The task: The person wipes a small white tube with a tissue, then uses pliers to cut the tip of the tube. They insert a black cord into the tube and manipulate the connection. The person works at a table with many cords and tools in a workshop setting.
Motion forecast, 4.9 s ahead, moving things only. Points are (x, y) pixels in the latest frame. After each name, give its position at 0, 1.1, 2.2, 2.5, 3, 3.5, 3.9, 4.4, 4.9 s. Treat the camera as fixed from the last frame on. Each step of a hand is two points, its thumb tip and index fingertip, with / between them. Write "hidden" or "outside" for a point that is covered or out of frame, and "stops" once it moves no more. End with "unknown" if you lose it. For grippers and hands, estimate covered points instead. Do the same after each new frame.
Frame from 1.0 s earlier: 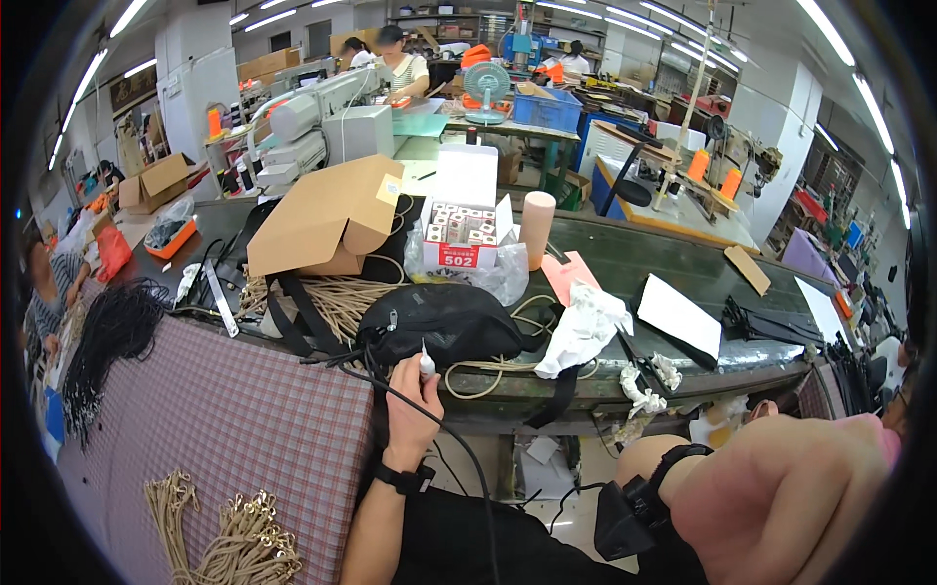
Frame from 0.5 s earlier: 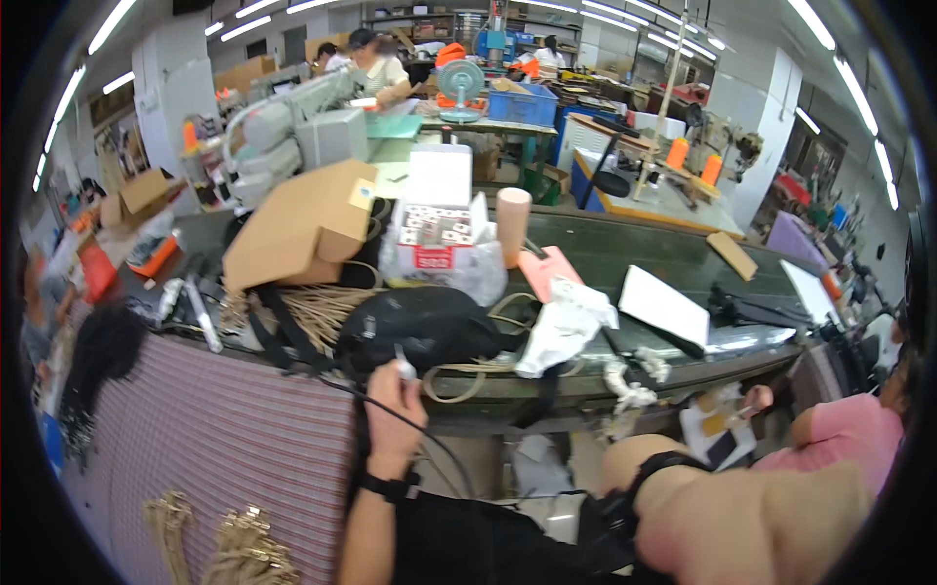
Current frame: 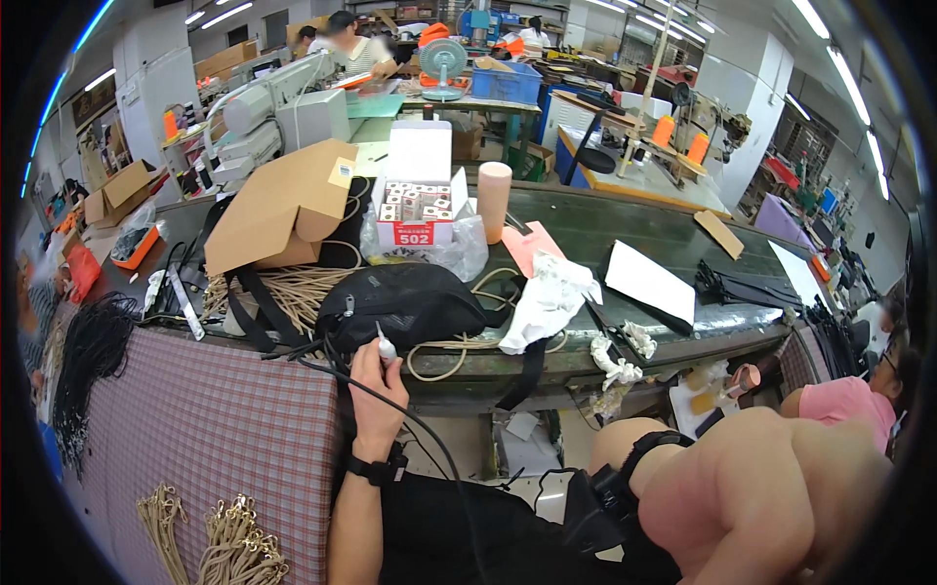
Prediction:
small white glue bottle: (387, 348) (390, 348) (390, 346) (378, 351) (392, 345) (392, 372) (386, 458) (207, 480) (83, 440)
thin black cord: (426, 453) (426, 453) (426, 453) (426, 453) (426, 453) (426, 453) (437, 455) (365, 526) (370, 529)
left hand: (393, 359)/(383, 341) (399, 361)/(390, 342) (396, 362)/(386, 342) (388, 366)/(378, 347) (398, 357)/(389, 337) (403, 386)/(392, 369) (393, 466)/(385, 447) (222, 488)/(195, 455) (73, 457)/(77, 394)
right hand: (694, 380)/(749, 417) (752, 377)/(769, 400) (657, 408)/(687, 437) (640, 407)/(661, 439) (628, 410)/(643, 419) (499, 421)/(499, 410) (453, 473)/(469, 477) (388, 531)/(404, 521) (395, 523)/(408, 513)

